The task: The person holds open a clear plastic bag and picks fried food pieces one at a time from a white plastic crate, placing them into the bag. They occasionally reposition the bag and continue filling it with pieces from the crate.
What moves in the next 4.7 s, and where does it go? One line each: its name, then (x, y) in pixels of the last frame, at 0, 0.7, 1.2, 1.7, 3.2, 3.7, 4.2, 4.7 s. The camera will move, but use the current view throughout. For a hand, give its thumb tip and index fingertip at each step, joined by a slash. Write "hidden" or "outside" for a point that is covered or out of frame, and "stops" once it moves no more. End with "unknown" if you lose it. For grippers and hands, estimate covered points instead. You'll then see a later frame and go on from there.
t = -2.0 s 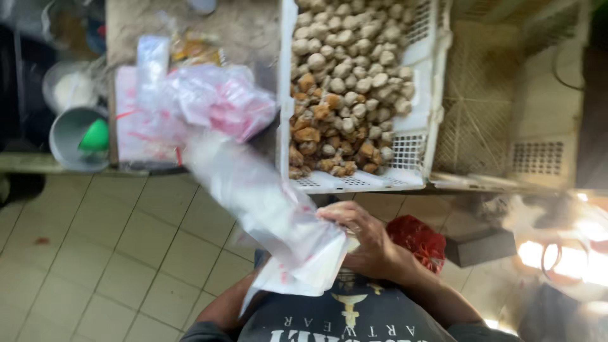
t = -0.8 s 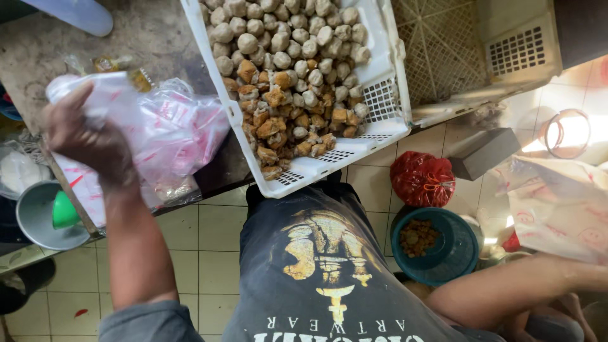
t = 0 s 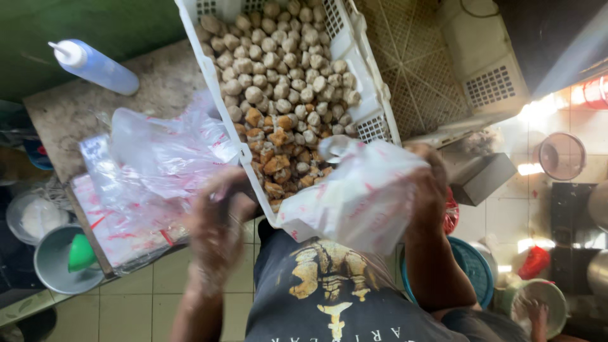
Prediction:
clear plastic bag with red print: (359, 198) (317, 163) (303, 163) (276, 168) (274, 191) (324, 158) (303, 155) (318, 196)
left hand: (255, 194)/(235, 163) (284, 169)/(276, 156) (307, 155)/(298, 156) (325, 170)/(310, 161) (320, 202)/(308, 180) (295, 164)/(306, 136) (327, 171)/(319, 143) (325, 214)/(339, 205)
right hand: (410, 172)/(412, 169) (356, 123)/(364, 135) (329, 134)/(344, 148) (322, 187)/(322, 171) (333, 181)/(341, 178) (378, 146)/(387, 143) (308, 161)/(304, 137) (331, 183)/(300, 163)

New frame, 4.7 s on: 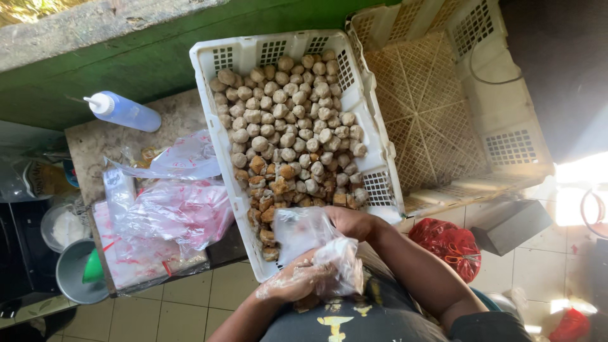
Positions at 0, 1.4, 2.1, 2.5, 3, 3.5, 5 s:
clear plastic bag with red print: (315, 245) (308, 212) (307, 207) (297, 216) (307, 209) (308, 206) (303, 208)
left hand: (319, 265)/(336, 256) (284, 224)/(293, 210) (273, 222)/(281, 203) (273, 221)/(284, 203) (271, 220)/(282, 202) (273, 218)/(286, 200) (275, 216)/(287, 197)
right hand: (329, 234)/(302, 208) (337, 149)/(339, 143) (340, 147)/(341, 131) (316, 191)/(311, 184) (330, 148)/(339, 137) (358, 158)/(356, 140) (330, 159)/(331, 146)

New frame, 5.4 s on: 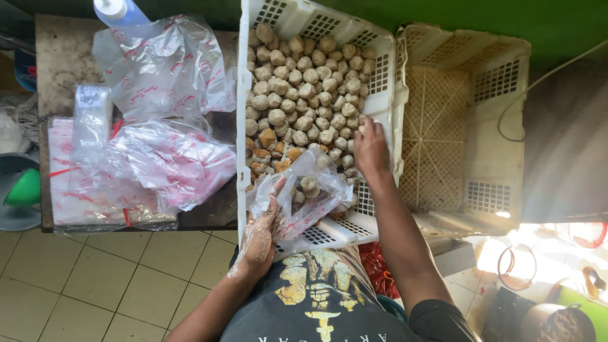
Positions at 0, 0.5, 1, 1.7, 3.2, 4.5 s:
clear plastic bag with red print: (302, 193) (298, 195) (321, 197) (320, 197) (309, 195) (307, 193)
right hand: (356, 128)/(364, 116) (321, 188)/(330, 167) (363, 152)/(361, 142) (358, 135)/(368, 122) (339, 115)/(343, 108) (344, 147)/(342, 132)

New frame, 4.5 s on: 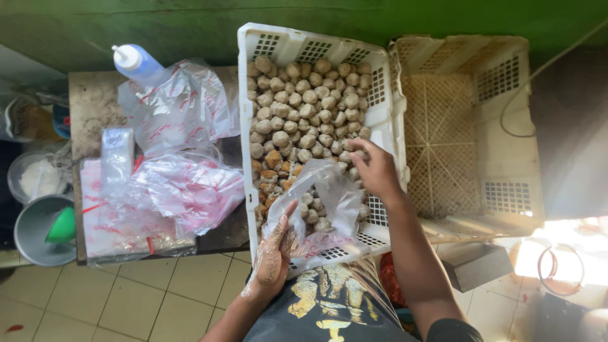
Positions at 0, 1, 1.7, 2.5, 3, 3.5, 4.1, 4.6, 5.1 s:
right hand: (349, 160)/(346, 145) (355, 163)/(357, 149) (346, 173)/(345, 162) (336, 179)/(333, 168) (343, 170)/(344, 165) (354, 200)/(351, 172) (341, 157)/(353, 142) (361, 171)/(363, 153) (317, 217)/(320, 183)

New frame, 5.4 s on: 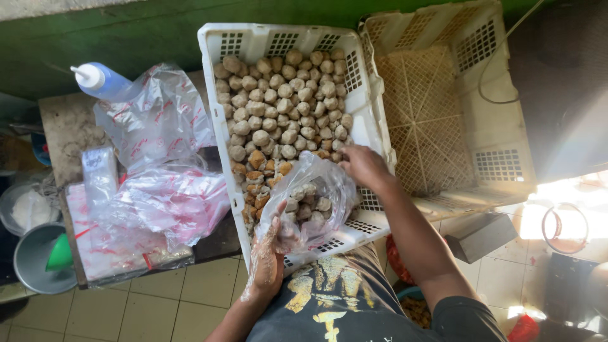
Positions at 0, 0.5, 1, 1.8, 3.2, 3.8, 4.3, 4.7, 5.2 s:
right hand: (338, 158)/(339, 149) (333, 140)/(336, 124) (315, 178)/(313, 169) (315, 201)/(305, 186) (312, 183)/(306, 174) (284, 135)/(288, 112) (315, 145)/(312, 129) (307, 135)/(309, 117) (292, 139)/(291, 113)

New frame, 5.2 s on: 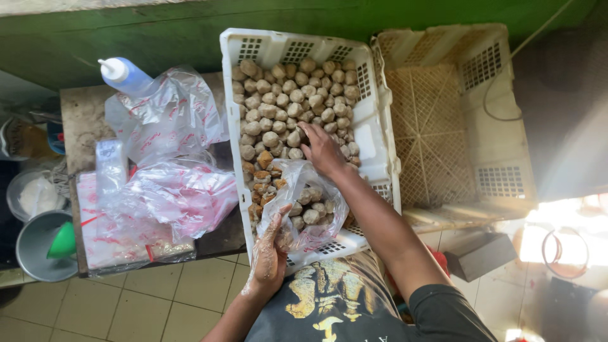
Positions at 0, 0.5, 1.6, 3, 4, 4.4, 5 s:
left hand: (274, 220)/(288, 208) (269, 222)/(281, 205) (269, 217)/(282, 200) (262, 208)/(269, 189) (268, 211)/(276, 192) (265, 210)/(274, 192) (263, 216)/(271, 197)
right hand: (300, 144)/(301, 119) (303, 214)/(301, 199) (309, 145)/(311, 133) (313, 133)/(317, 115) (313, 129)/(319, 101) (318, 134)/(321, 119) (315, 122)/(328, 93)

